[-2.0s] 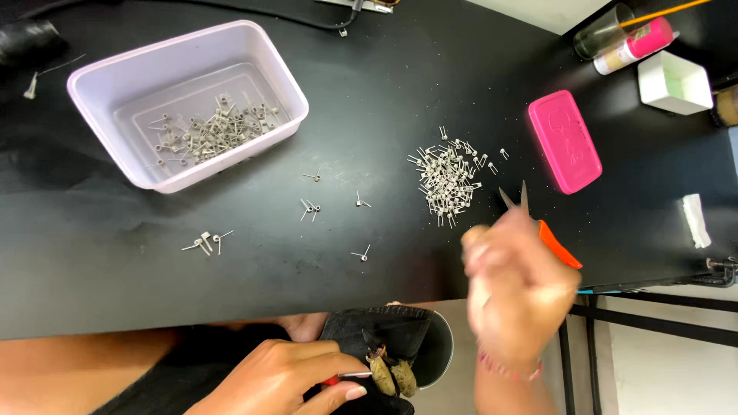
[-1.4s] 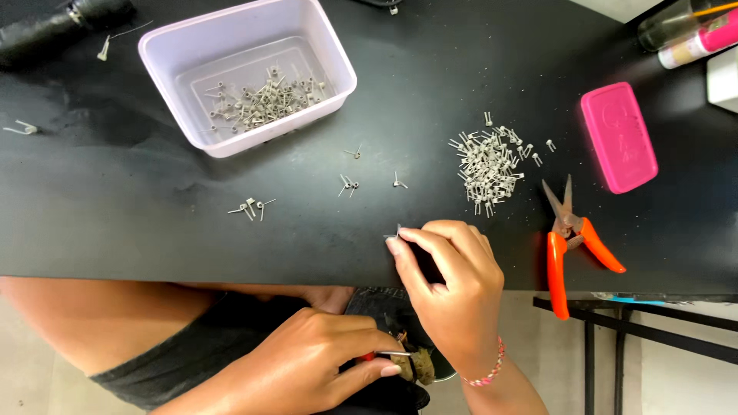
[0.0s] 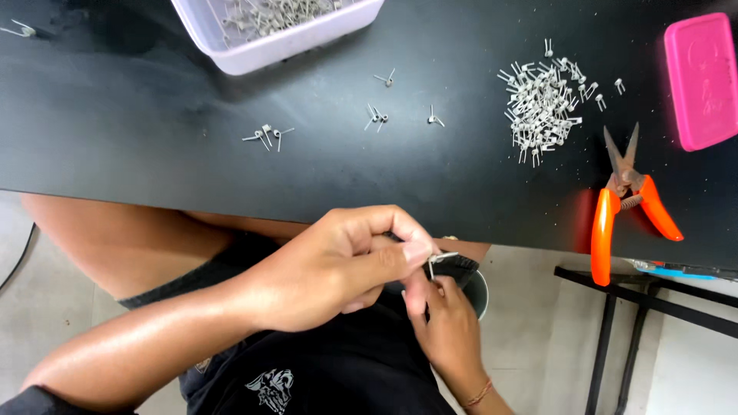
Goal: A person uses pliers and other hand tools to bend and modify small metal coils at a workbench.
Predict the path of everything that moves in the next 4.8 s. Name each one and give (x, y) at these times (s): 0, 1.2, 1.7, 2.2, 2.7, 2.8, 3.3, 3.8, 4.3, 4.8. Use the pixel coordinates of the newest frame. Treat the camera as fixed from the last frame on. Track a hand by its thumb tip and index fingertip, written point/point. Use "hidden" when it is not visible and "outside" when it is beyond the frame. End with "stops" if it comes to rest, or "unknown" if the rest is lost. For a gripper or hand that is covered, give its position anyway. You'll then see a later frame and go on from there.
pliers with tape-wrapped handles: hidden (459, 299) (450, 314) (453, 309) (449, 310) (447, 308) (447, 308) (444, 299) (453, 307) (451, 314)
red and black screwdriver: (438, 256) (433, 240) (425, 248) (416, 256) (422, 248) (420, 246) (422, 245) (420, 239) (421, 241) (429, 237)
small metal coil spring: (431, 259) (433, 244) (424, 251) (411, 261) (425, 254) (423, 252) (426, 252) (422, 246) (429, 248) (426, 242)
left hand: (424, 245)/(423, 271) (418, 244)/(426, 248) (397, 257)/(427, 226) (398, 262)/(401, 258) (402, 254)/(417, 255) (398, 254)/(415, 253) (402, 253)/(413, 257) (399, 248)/(416, 247) (400, 241)/(422, 247) (417, 237)/(415, 224)
right hand: (410, 295)/(424, 294) (461, 313)/(484, 312) (447, 326)/(473, 324) (465, 319)/(484, 309) (454, 325)/(475, 316) (455, 322)/(474, 316) (454, 323)/(478, 316) (455, 316)/(470, 311) (452, 321)/(483, 313) (447, 326)/(477, 329)

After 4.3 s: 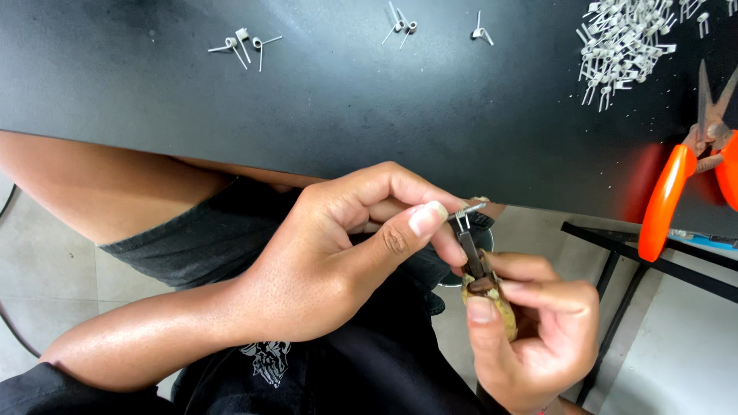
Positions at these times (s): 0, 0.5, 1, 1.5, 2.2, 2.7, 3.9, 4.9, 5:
pliers with tape-wrapped handles: (483, 288) (479, 294) (482, 299) (484, 300) (496, 301) (492, 287) (491, 293) (486, 286) (486, 283)
red and black screwdriver: (459, 213) (469, 206) (405, 215) (462, 210) (463, 225) (464, 234) (423, 241) (451, 229) (454, 223)
small metal coil spring: (461, 217) (458, 209) (457, 215) (450, 213) (470, 238) (465, 232) (472, 237) (461, 226) (461, 220)
left hand: (433, 214)/(458, 219) (452, 205)/(451, 189) (449, 221)/(456, 195) (428, 203)/(446, 203) (470, 273)/(462, 241) (443, 233)/(460, 192) (434, 248)/(475, 219) (431, 214)/(460, 231) (438, 216)/(471, 202)
right hand: (478, 302)/(515, 293) (471, 306)/(505, 312) (474, 314)/(508, 314) (476, 312)/(510, 316) (490, 318)/(526, 313) (489, 303)/(521, 302) (486, 309)/(519, 306) (479, 301)/(510, 301) (480, 297)/(513, 299)

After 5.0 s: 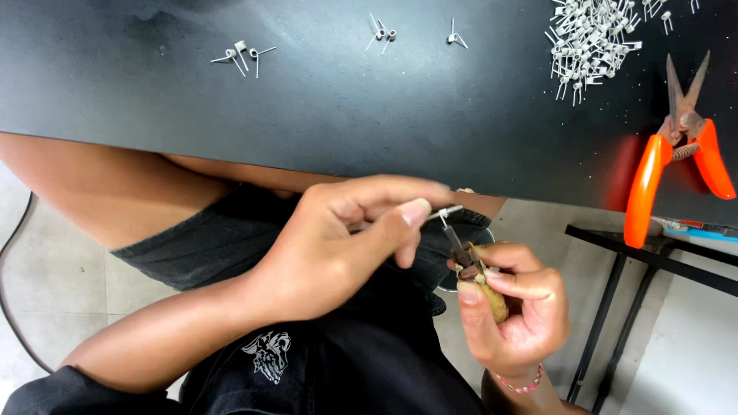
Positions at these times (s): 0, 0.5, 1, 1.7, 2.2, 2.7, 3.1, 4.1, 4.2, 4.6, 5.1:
pliers with tape-wrapped handles: (472, 274) (477, 290) (476, 297) (486, 317) (423, 304) (444, 311) (467, 297) (454, 299) (456, 298) (457, 298) (461, 289)
red and black screwdriver: (435, 216) (385, 229) (450, 229) (453, 334) (429, 273) (420, 299) (426, 265) (370, 236) (370, 233) (378, 232) (381, 219)
small metal coil spring: (444, 214) (450, 226) (447, 232) (441, 333) (386, 295) (395, 292) (424, 276) (458, 250) (461, 246) (462, 239) (465, 233)
left hand: (419, 209)/(451, 196) (438, 225)/(436, 220) (424, 218)/(400, 235) (437, 325)/(432, 310) (433, 285)/(420, 284) (407, 277)/(414, 286) (412, 267)/(425, 254) (429, 234)/(419, 248) (433, 232)/(416, 245) (437, 227)/(424, 233) (448, 213)/(445, 227)
right hand: (467, 288)/(498, 289) (470, 304)/(502, 305) (475, 313)/(503, 308) (499, 335)/(513, 315) (437, 320)/(418, 272) (442, 331)/(452, 305) (466, 320)/(483, 307) (470, 321)/(489, 312) (471, 321)/(493, 310) (468, 317)/(493, 307) (466, 311)/(500, 305)

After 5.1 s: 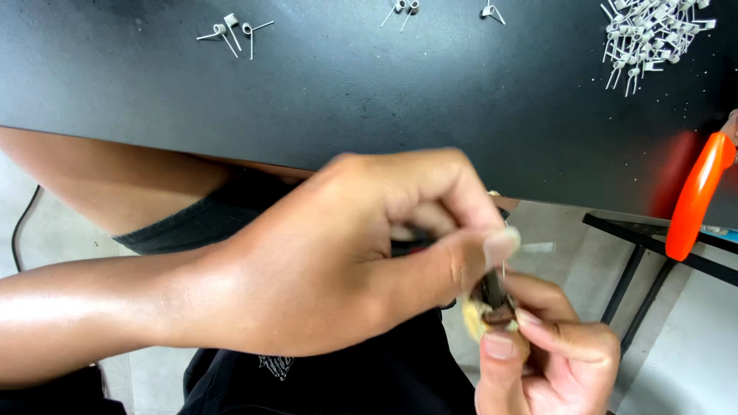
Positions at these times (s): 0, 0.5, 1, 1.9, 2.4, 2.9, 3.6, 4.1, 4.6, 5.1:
pliers with tape-wrapped handles: (494, 311) (497, 314) (510, 316) (524, 390) (555, 385) (488, 282) (419, 259) (433, 265) stops
red and black screwdriver: (413, 247) (422, 260) (376, 293) (411, 309) (421, 298) (423, 134) (342, 271) (363, 229) (366, 228) (361, 235)
small metal coil spring: (505, 254) (509, 257) (497, 289) (474, 347) (464, 355) (427, 158) (422, 129) stops
left hand: (500, 248)/(491, 259) (493, 264)/(485, 271) (453, 310)/(471, 277) (474, 405)/(501, 326) (474, 372)/(486, 348) (416, 141)/(397, 154) (376, 296)/(389, 285) (385, 241)/(388, 231) (386, 240)/(387, 230) (382, 248)/(382, 238)
right hand: (500, 339)/(538, 332) (508, 339)/(541, 330) (532, 340)/(545, 324) (499, 372)/outside (519, 387)/(558, 381) (459, 251)/(477, 248) (407, 267)/(419, 233) (446, 182)/(429, 160) (445, 180)/(431, 157) (461, 136)/(445, 107)

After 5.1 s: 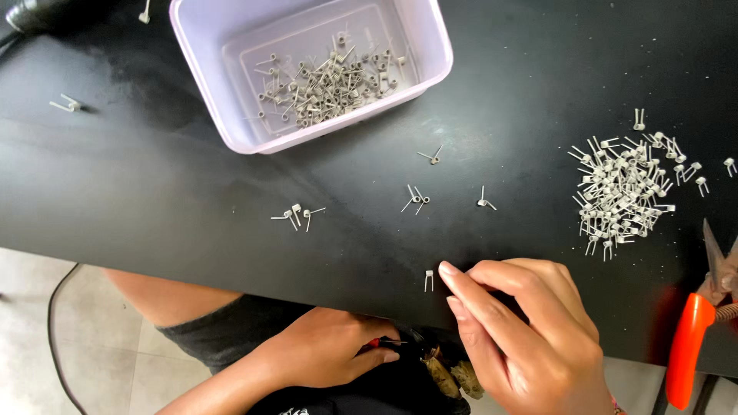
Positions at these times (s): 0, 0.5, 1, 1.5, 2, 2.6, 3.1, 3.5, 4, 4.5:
pliers with tape-wrapped handles: (444, 370) (444, 370) (444, 370) (444, 370) (444, 370) (444, 370) (436, 365) outside outside outside
red and black screwdriver: (375, 342) (377, 341) (376, 354) (372, 371) outside outside (476, 390) (482, 400) (466, 385) (466, 382)
small metal coil spring: (429, 276) (530, 225) hidden hidden hidden hidden hidden hidden hidden hidden
small metal coil spring: (415, 198) (415, 198) (415, 198) (436, 214) outside outside (470, 380) (476, 386) (465, 351) (463, 358)
left hand: (393, 359)/(394, 347) (395, 356)/(393, 346) (396, 373)/(398, 360) (399, 397)/(409, 377) outside outside (459, 384)/(464, 395) (460, 404)/(459, 407) (448, 398)/(453, 385) (450, 396)/(450, 391)
right hand: (461, 291)/(447, 269) (563, 255)/(555, 239) (452, 200)/(452, 186) (451, 220)/(446, 217) outside outside/(466, 413) (427, 373)/(440, 348) outside/(527, 412) outside outside

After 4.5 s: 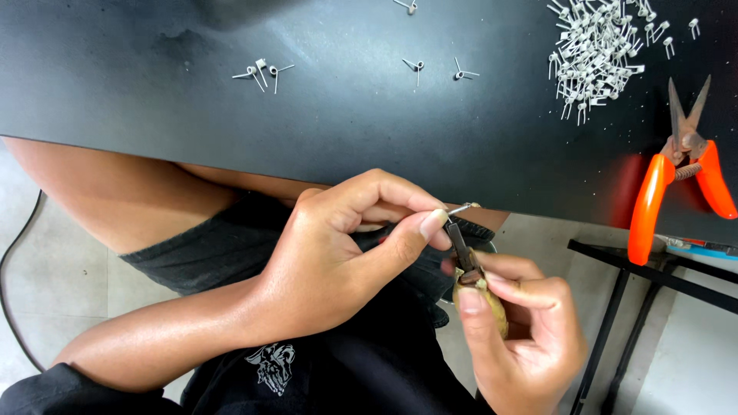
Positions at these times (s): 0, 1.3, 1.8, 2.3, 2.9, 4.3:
pliers with tape-wrapped handles: (474, 284) (466, 283) (461, 290) (462, 284) (467, 288) (472, 296)
red and black screwdriver: (454, 211) (438, 213) (442, 222) (438, 215) (449, 206) (445, 220)
left hand: (439, 223)/(438, 226) (411, 224)/(437, 216) (418, 230)/(436, 231) (414, 226)/(430, 225) (430, 216)/(433, 199) (411, 224)/(439, 217)
right hand: (466, 298)/(493, 295) (465, 298)/(490, 292) (482, 297)/(493, 285) (469, 299)/(489, 288) (460, 302)/(495, 305) (465, 309)/(496, 309)

